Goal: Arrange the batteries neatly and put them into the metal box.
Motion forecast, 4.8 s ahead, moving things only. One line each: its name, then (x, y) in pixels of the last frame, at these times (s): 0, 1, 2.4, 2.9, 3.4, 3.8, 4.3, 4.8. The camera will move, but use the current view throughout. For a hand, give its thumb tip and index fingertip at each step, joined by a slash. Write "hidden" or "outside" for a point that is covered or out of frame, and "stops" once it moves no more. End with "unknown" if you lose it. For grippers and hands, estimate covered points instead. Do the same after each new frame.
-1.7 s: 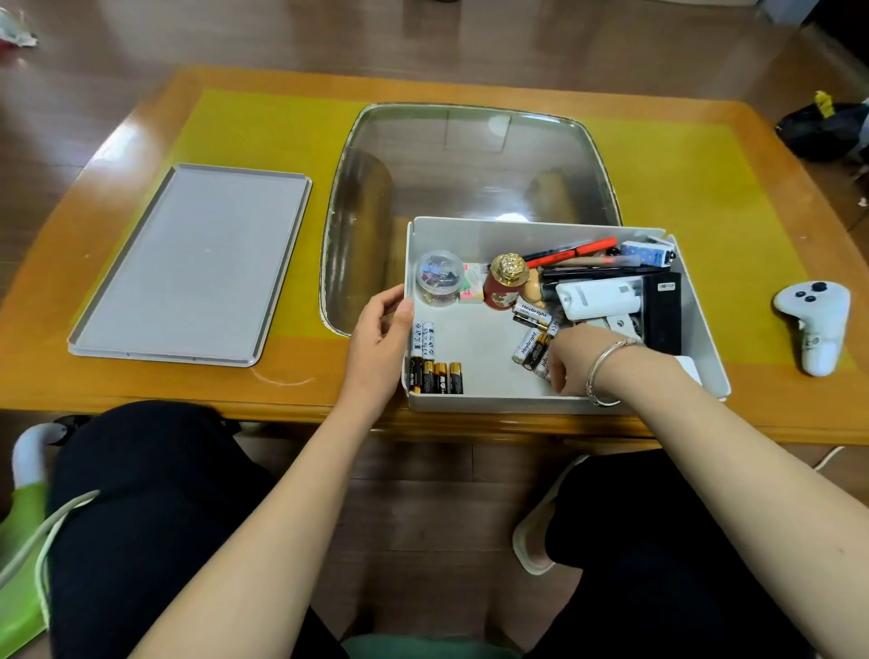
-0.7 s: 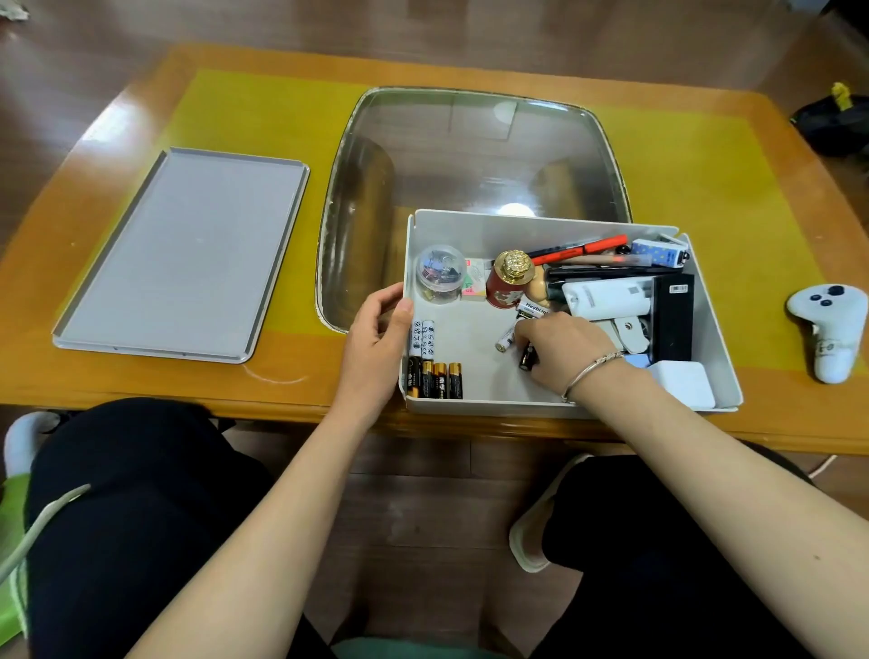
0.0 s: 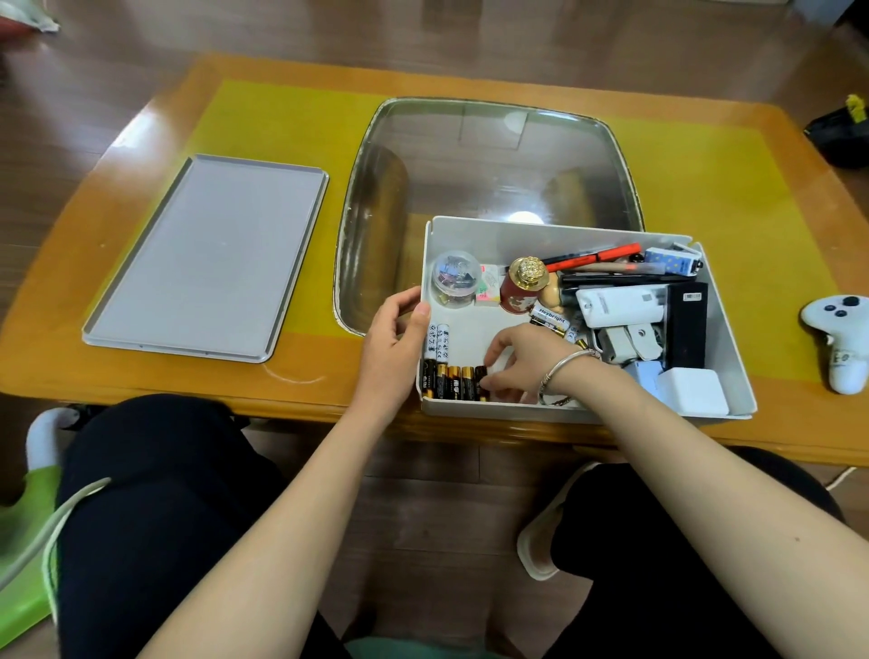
white AA battery: hidden (543, 364) (464, 330) (454, 344) stops
right hand: (481, 383)/(488, 368) (541, 353)/(530, 332) (452, 320)/(461, 308) (469, 348)/(453, 326) (539, 357)/(528, 328) (533, 368)/(527, 332) (533, 344)/(525, 345) (519, 339)/(504, 320)

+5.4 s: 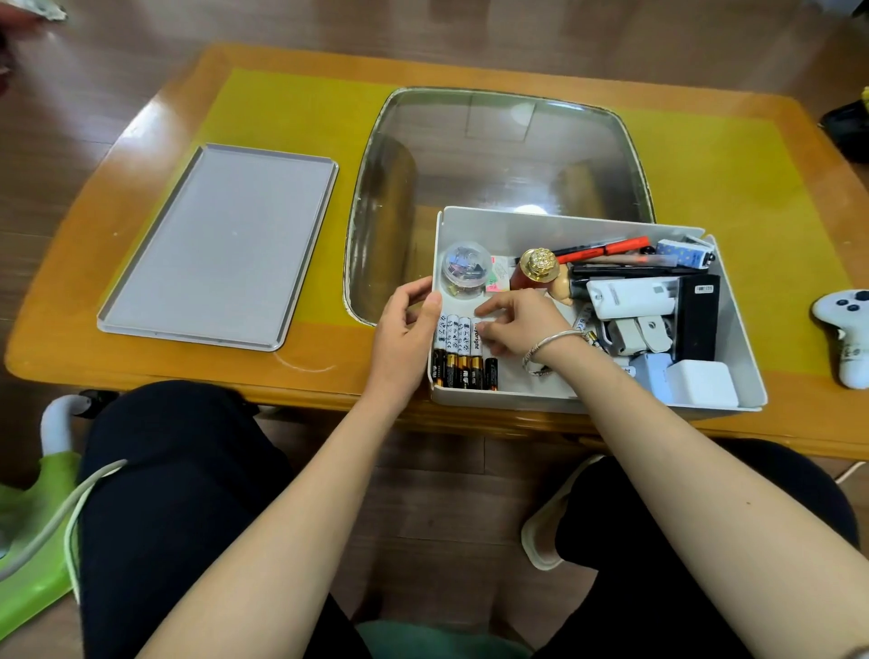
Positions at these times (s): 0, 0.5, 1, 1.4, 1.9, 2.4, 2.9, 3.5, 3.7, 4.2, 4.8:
white AA battery: hidden hidden hidden (574, 321) (578, 316) (534, 331) (498, 329) (489, 336) stops
right hand: (477, 326)/(477, 314) (503, 334)/(491, 300) (549, 366)/(549, 337) (536, 363)/(556, 346) (542, 353)/(559, 338) (554, 328)/(542, 311) (490, 323)/(492, 311) (506, 363)/(505, 327) (502, 366)/(495, 325) (635, 377)/(606, 359) (607, 382)/(581, 361)

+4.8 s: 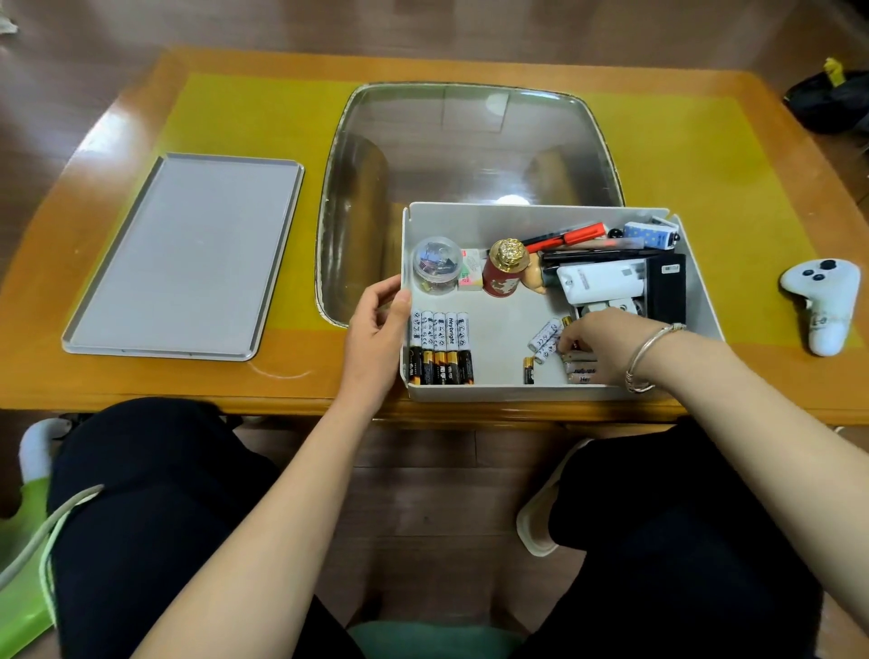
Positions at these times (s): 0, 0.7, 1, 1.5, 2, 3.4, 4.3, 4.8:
black and gold AA battery: (570, 326) (545, 361) (528, 370) (529, 341) (505, 361) (478, 367) stops
white AA battery: (543, 336) (543, 336) (543, 336) (543, 336) (543, 336) hidden (501, 328) (478, 333)
right hand: (582, 367)/(557, 348) (531, 360)/(536, 337) (527, 378)/(549, 355) (528, 348)/(536, 337) (497, 357)/(495, 355) (481, 331)/(483, 307) (500, 329)/(506, 318) (483, 348)/(481, 318)

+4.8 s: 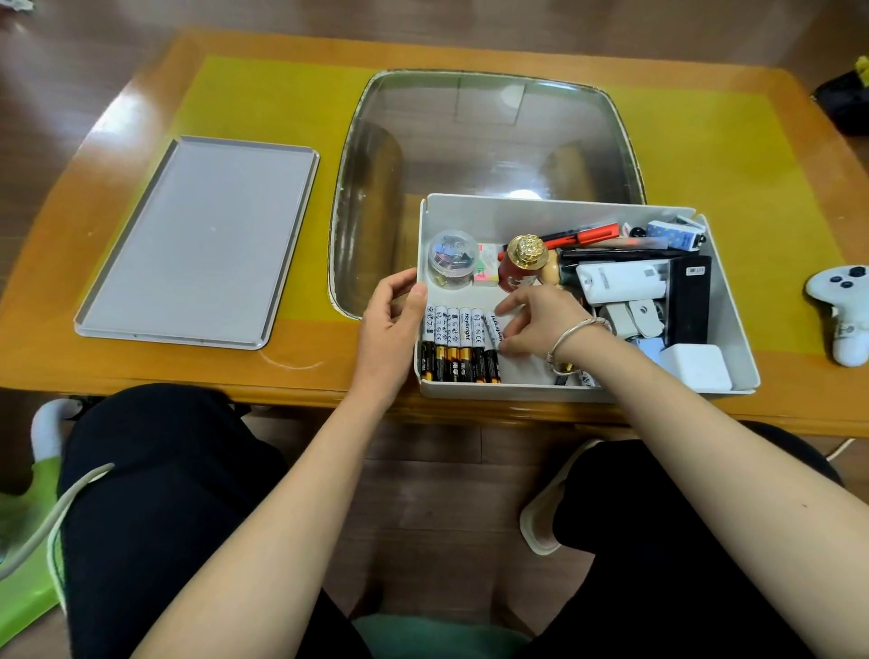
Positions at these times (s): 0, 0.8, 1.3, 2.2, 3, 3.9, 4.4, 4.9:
white AA battery: (526, 325) (526, 325) (526, 325) (503, 366) stops
white AA battery: hidden hidden hidden hidden (575, 366) (501, 329) stops
thin black and gold AAA battery: (564, 379) (564, 379) (564, 379) (564, 379) (564, 379) (564, 379) (564, 379) (542, 373)
right hand: (497, 345)/(496, 315) (505, 373)/(500, 343) (564, 331)/(552, 331) (507, 360)/(503, 343) (578, 367)/(607, 373) (495, 325)/(503, 312) (518, 343)/(508, 307) (550, 377)/(551, 369)

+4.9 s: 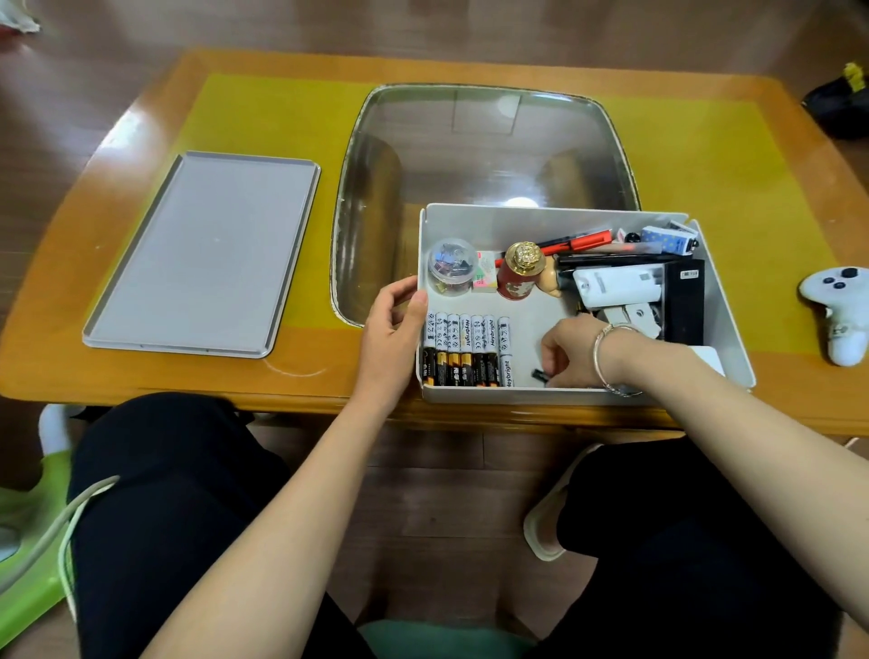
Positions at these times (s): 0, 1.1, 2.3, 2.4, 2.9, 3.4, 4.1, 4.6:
white AA battery: hidden (567, 365) (520, 373) stops
white AA battery: hidden hidden hidden hidden (587, 348) (556, 361) (513, 333) (513, 335)
right hand: (550, 381)/(550, 373) (565, 373)/(568, 355) (510, 373)/(524, 348) (516, 376)/(519, 347) (586, 356)/(577, 342) (556, 364)/(577, 365) (519, 337)/(516, 315) (522, 344)/(517, 313)

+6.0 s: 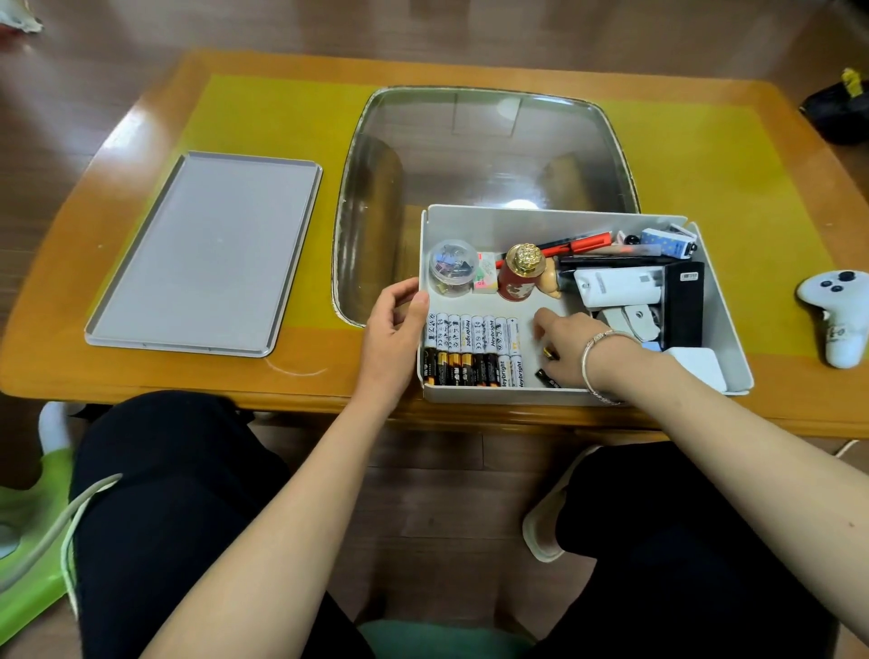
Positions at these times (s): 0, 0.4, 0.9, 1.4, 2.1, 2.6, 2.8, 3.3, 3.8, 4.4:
thin black and gold AAA battery: (547, 379) (547, 379) (542, 366) (524, 368) stops
thin black and gold AAA battery: (549, 352) (550, 360) (553, 371) (556, 382) (556, 382) (556, 382) (556, 382) hidden hidden (523, 341)
right hand: (543, 356)/(544, 338) (562, 357)/(560, 371) (533, 374)/(556, 372) (517, 367)/(544, 376) (530, 382)/(531, 364) (523, 382)/(524, 368) (525, 378)/(525, 359) (537, 378)/(528, 364) (553, 381)/(556, 382) (535, 345)/(528, 335)

